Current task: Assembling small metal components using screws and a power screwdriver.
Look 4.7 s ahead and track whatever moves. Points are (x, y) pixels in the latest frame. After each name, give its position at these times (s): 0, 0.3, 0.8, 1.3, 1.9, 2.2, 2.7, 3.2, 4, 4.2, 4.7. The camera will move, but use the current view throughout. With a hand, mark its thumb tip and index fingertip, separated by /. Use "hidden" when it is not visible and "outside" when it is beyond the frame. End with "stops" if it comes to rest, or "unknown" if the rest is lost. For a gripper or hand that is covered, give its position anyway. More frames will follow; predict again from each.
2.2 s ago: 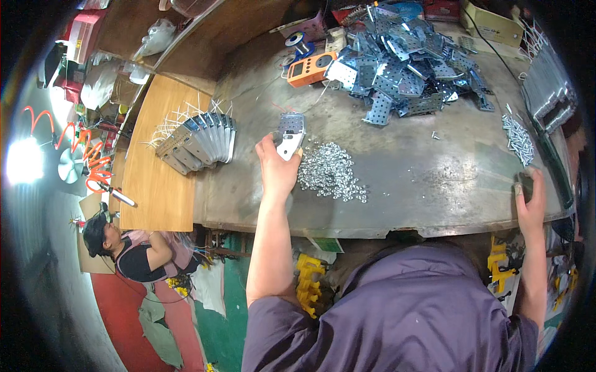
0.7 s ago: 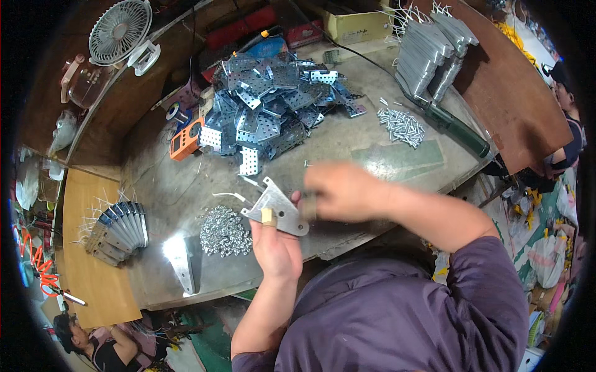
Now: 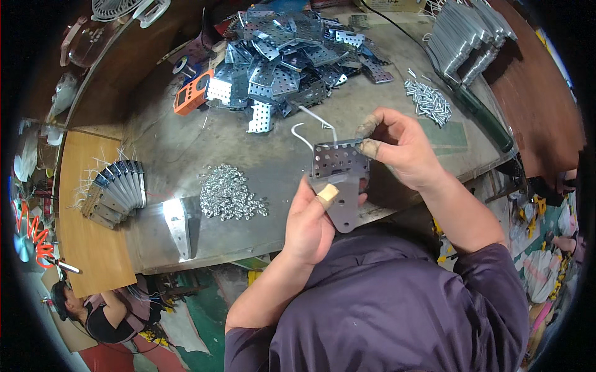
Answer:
triangular metal bracket with white wires: (343, 193) (353, 198) (343, 192) (345, 194) (340, 190) (343, 192) (344, 191) (346, 197) (367, 133) (366, 133) (342, 156)
perforated metal plate: (338, 158) (349, 164) (337, 163) (337, 163) (333, 158) (336, 159) (335, 160) (332, 161) (361, 110) (359, 109) (336, 109)
perforated metal plate: (261, 116) (261, 116) (261, 116) (261, 116) (261, 116) (261, 116) (261, 116) (261, 116) (260, 108) (268, 122) (322, 169)
left hand: (327, 184)/(331, 161) (338, 182)/(349, 168) (326, 178)/(338, 166) (328, 178)/(338, 164) (323, 175)/(335, 164) (345, 186)/(340, 163) (345, 188)/(339, 165) (347, 187)/(343, 167) (277, 146)/(283, 126) (253, 147)/(260, 129) (315, 180)/(296, 147)
right hand: (365, 145)/(364, 133) (370, 156)/(367, 143) (424, 120)/(414, 107) (375, 180)/(379, 167) (435, 124)/(425, 104) (410, 136)/(398, 124) (423, 111)/(417, 94) (358, 172)/(357, 159) (373, 152)/(368, 119) (375, 147)/(369, 114) (362, 152)/(347, 115)

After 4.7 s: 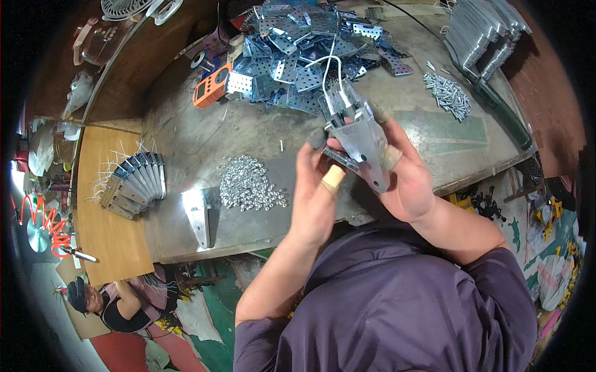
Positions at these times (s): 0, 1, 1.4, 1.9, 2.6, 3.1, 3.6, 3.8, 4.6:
green power screwdriver: (506, 115) (506, 115) (506, 115) (491, 96) (434, 137) (432, 141) (427, 144) stops
triangular metal bracket with white wires: (361, 147) (345, 188) (351, 203) (352, 208) stops
perforated metal plate: (354, 100) (328, 171) (333, 177) (338, 183) stops
perforated metal plate: (341, 160) (320, 177) (326, 178) (332, 183) stops
left hand: (334, 170)/(316, 138) (320, 184)/(304, 160) (340, 189)/(309, 162) (342, 192)/(319, 165) (342, 194)/(315, 166) (340, 193)/(316, 165) (288, 199)/(261, 185) (283, 196)/(265, 177) (326, 201)/(316, 192)
right hand: (381, 144)/(365, 106) (360, 205)/(343, 176) (354, 241)/(346, 188) (504, 116)/(508, 92) (459, 112)/(439, 114) (456, 117)/(438, 123) (453, 119)/(435, 120) stops

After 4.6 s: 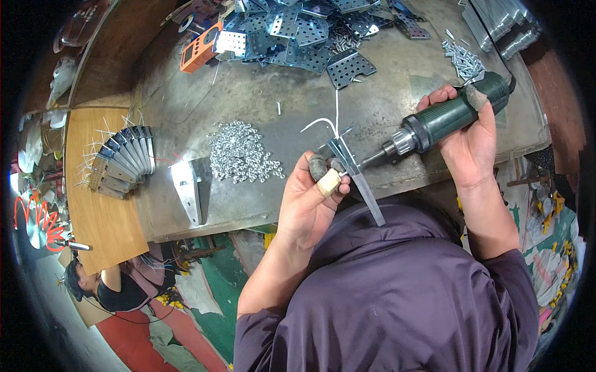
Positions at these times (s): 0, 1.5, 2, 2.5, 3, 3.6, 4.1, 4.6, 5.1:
green power screwdriver: (449, 115) (450, 118) (455, 115) (470, 124) (466, 121) (460, 122) (457, 119) (461, 119) (473, 121)
triangular metal bracket with white wires: (361, 184) (361, 186) (362, 185) (363, 205) (354, 152) stops
perforated metal plate: (346, 154) (344, 155) (344, 152) (368, 205) (370, 181) (371, 182) (370, 183) (370, 181) (367, 186)
perforated metal plate: (338, 156) (337, 157) (338, 154) (344, 198) (363, 184) (365, 185) (365, 185) (364, 183) (361, 188)
left hand: (331, 175)/(319, 164) (345, 179)/(329, 166) (350, 173)/(332, 163) (347, 220)/(322, 205) (379, 203)/(346, 157) (281, 173)/(273, 150) (346, 174)/(330, 160) (350, 179)/(341, 162) (350, 181)/(341, 172)
right hand: (478, 94)/(456, 90) (479, 97)/(457, 92) (491, 102)/(467, 98) (502, 102)/(481, 100) (493, 103)/(475, 96) (485, 100)/(466, 97) (482, 97)/(463, 93) (484, 98)/(465, 94) (484, 103)/(470, 106)

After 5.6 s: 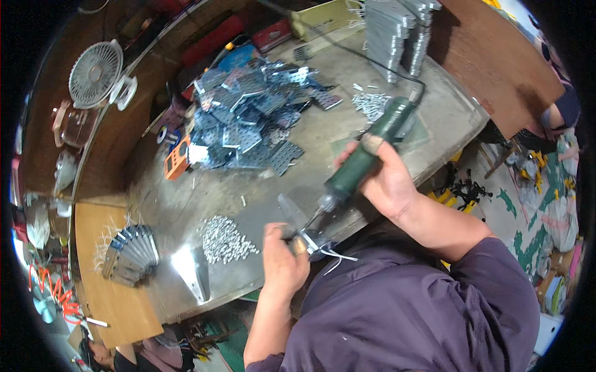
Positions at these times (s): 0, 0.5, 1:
green power screwdriver: (366, 153) (431, 88) (423, 96)
triangular metal bracket with white wires: (298, 220) (229, 207) (162, 237)
perforated metal plate: (312, 242) (217, 183) (156, 225)
left hand: (299, 244)/(286, 223) (224, 212)/(224, 198) (168, 246)/(151, 242)
right hand: (373, 135)/(356, 146) (447, 104)/(446, 82) (436, 105)/(433, 87)

